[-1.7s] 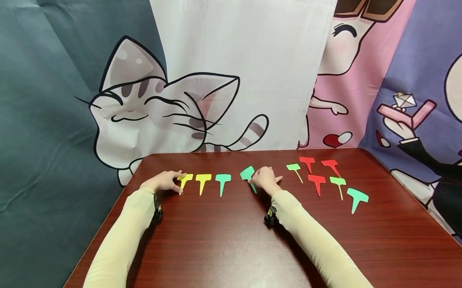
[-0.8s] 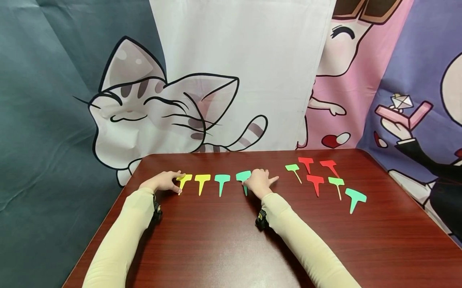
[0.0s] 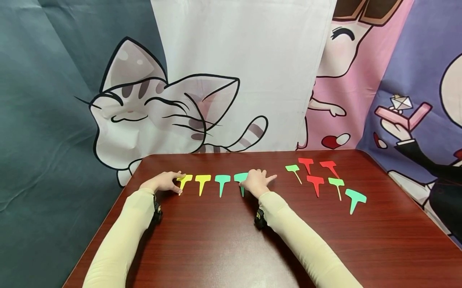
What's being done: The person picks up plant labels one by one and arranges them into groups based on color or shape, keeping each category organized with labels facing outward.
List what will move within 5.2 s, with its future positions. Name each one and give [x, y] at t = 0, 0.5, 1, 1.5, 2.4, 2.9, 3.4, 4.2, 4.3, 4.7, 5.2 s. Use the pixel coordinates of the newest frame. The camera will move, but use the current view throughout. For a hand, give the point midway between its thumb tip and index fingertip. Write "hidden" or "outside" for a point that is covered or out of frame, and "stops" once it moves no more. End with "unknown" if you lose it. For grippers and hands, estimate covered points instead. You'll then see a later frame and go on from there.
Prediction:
right hand: [244, 183] [245, 181] [249, 179] [255, 175] [273, 180] [286, 182] [302, 186] [324, 190] [327, 191] [336, 192] [346, 197]

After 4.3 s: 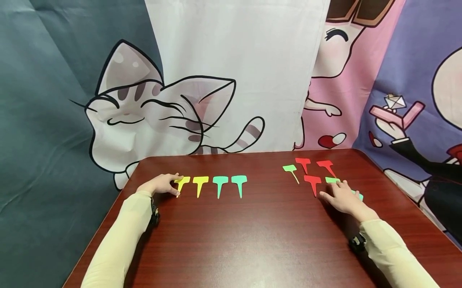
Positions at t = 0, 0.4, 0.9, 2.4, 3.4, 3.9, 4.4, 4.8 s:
teal T-shaped plant label: [360, 197] [360, 197] [360, 197] [350, 199] [351, 196] [351, 194] stops
right hand: [324, 190] [333, 191] [343, 196] [356, 203] [361, 200] [359, 199] [357, 200] [353, 200]

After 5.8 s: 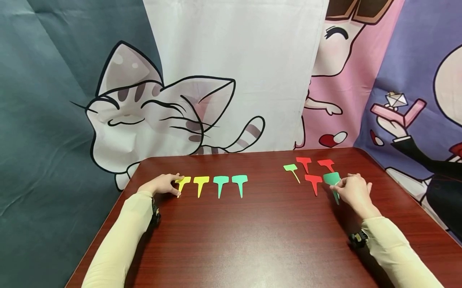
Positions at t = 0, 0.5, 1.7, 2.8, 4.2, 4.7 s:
teal T-shaped plant label: [333, 183] [320, 180] [287, 177] [264, 178] [258, 180] [258, 180]
right hand: [334, 191] [322, 186] [288, 183] [266, 184] [261, 185] [261, 185]

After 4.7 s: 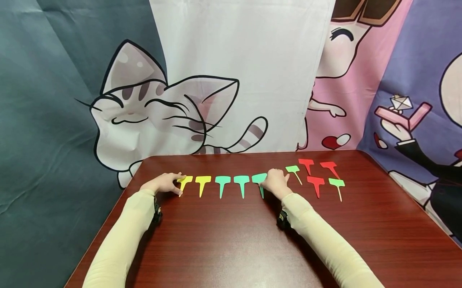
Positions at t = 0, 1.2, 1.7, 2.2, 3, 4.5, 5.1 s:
right hand: [263, 185] [262, 186] [261, 187] [261, 183] [270, 179] [291, 178] [298, 176]

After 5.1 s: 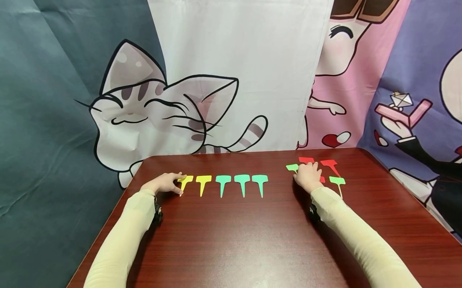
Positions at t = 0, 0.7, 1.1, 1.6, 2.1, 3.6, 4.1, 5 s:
light green thin-stemmed plant label: [293, 168] [292, 168] [291, 169] [292, 169] [292, 168] [285, 168] [274, 171] [249, 180]
right hand: [298, 175] [301, 173] [301, 172] [302, 174] [301, 174] [291, 179] [279, 182] [255, 195]

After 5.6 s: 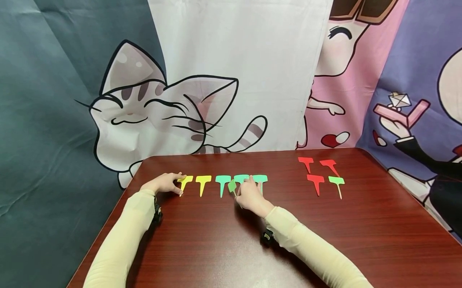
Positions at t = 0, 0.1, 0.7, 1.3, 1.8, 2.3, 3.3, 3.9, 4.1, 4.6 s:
light green thin-stemmed plant label: [233, 188] [230, 189] [213, 197] [201, 202] [199, 202] [194, 204] [186, 206] [181, 208] [180, 208] [176, 210]
right hand: [237, 203] [236, 204] [220, 212] [210, 215] [206, 215] [199, 217] [185, 216] [175, 219] stops

